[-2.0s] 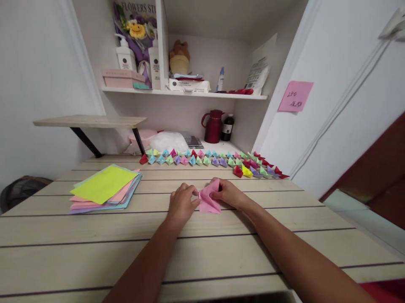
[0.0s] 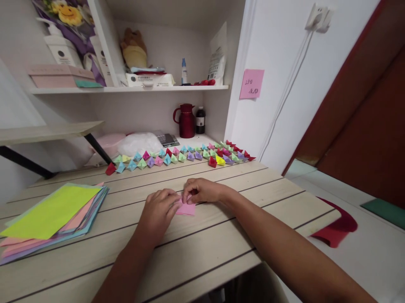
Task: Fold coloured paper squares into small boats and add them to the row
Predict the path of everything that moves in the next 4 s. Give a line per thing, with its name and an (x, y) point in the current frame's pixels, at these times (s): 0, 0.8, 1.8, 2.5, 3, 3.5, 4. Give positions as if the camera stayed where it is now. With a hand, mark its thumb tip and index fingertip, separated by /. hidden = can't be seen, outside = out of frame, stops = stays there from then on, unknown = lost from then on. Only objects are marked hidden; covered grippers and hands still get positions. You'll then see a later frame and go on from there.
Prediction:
left hand: (177, 204)/(182, 200) (180, 208)/(181, 201) (177, 204)/(177, 206) (174, 200)/(175, 208) (173, 198)/(171, 211) (176, 202)/(174, 209) (175, 196)/(170, 212)
right hand: (189, 205)/(184, 204) (193, 203)/(186, 200) (191, 207)/(187, 199) (189, 209)/(188, 200) (179, 211)/(183, 202) (186, 201)/(190, 199) (187, 199)/(189, 198)

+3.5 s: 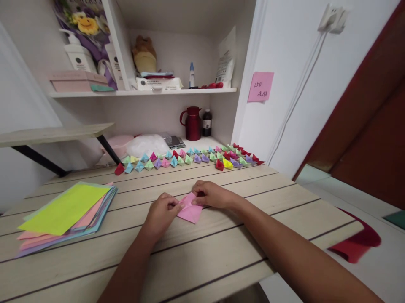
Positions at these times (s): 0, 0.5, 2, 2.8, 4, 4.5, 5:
left hand: (183, 204)/(181, 212) (182, 199)/(177, 214) (187, 205)/(184, 215) (185, 212)/(191, 207) (179, 207)/(185, 209) stops
right hand: (193, 203)/(197, 202) (194, 202)/(196, 201) (206, 214)/(187, 196) (204, 208)/(195, 204) (197, 208)/(189, 202) (205, 220)/(193, 211) (196, 212)/(195, 211)

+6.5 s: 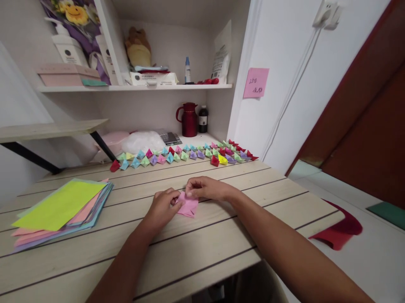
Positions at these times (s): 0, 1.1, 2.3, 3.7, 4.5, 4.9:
left hand: (182, 203)/(180, 207) (184, 204)/(178, 209) (183, 201)/(179, 208) (188, 224)/(191, 203) (190, 226)/(194, 206) (190, 228)/(193, 208)
right hand: (189, 199)/(190, 197) (185, 193)/(193, 199) (195, 214)/(188, 198) (188, 199)/(193, 193) (195, 202)/(192, 187) (200, 205)/(192, 187)

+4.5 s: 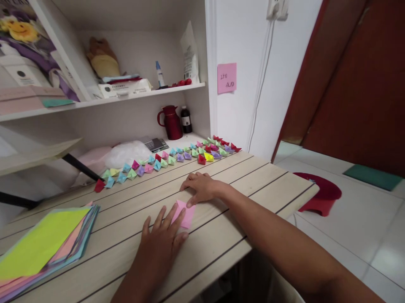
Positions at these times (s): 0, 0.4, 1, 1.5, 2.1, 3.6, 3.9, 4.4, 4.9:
pink folded paper: (184, 214) (183, 214) (178, 224) (182, 250) (189, 283) (175, 222) (175, 221) (171, 217) (176, 216)
left hand: (183, 233)/(185, 212) (183, 236)/(184, 214) (179, 253)/(177, 227) (168, 295)/(160, 249) outside (166, 217)/(169, 209) (175, 234)/(174, 219) (174, 228)/(173, 219) (168, 214)/(168, 222)
right hand: (185, 208)/(181, 193) (190, 209)/(181, 193) (179, 215)/(176, 209) (174, 241)/(174, 235) (170, 238)/(166, 238) (180, 215)/(177, 217) (187, 223)/(177, 215) (181, 215)/(180, 211) (186, 222)/(177, 212)

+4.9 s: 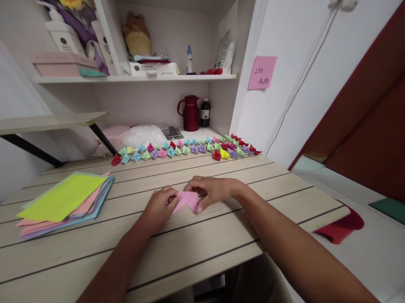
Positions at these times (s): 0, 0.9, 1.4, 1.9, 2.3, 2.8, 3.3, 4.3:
pink folded paper: (187, 201) (188, 201) (192, 200) (185, 200) (184, 200) (185, 201) (187, 199) (173, 201)
left hand: (179, 198)/(178, 205) (187, 210)/(186, 183) (183, 207)/(184, 207) (176, 203)/(175, 207) (177, 203)/(172, 207) (176, 205)/(187, 198) (177, 203)/(186, 197) (177, 203)/(184, 196)
right hand: (197, 209)/(188, 198) (193, 199)/(194, 198) (197, 213)/(188, 198) (189, 198)/(193, 199) (187, 199)/(191, 198) (188, 200)/(190, 196) (193, 200)/(197, 190) (182, 202)/(182, 197)

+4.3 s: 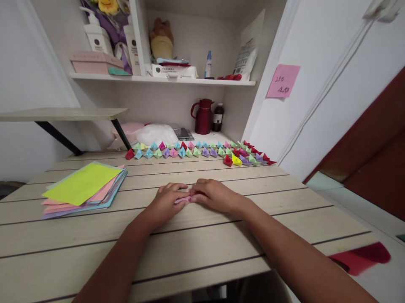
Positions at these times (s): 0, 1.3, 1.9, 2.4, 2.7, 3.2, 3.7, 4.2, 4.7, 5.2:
pink folded paper: (184, 199) (183, 179) (192, 190) (191, 187) (191, 188) (185, 183) (188, 185) (186, 184) stops
left hand: (186, 203)/(193, 196) (185, 180)/(182, 183) (192, 186)/(187, 188) (183, 176)/(185, 180) (187, 181)/(184, 187) (183, 176)/(183, 185) (184, 176)/(183, 188) (183, 175)/(182, 187) (182, 175)/(182, 186) (184, 177)/(183, 182)
right hand: (193, 202)/(192, 197) (191, 183)/(192, 186) (190, 185)/(196, 187) (191, 181)/(195, 184) (190, 179)/(195, 186) (195, 180)/(187, 175) (192, 180)/(187, 175) (191, 188)/(184, 172) stops

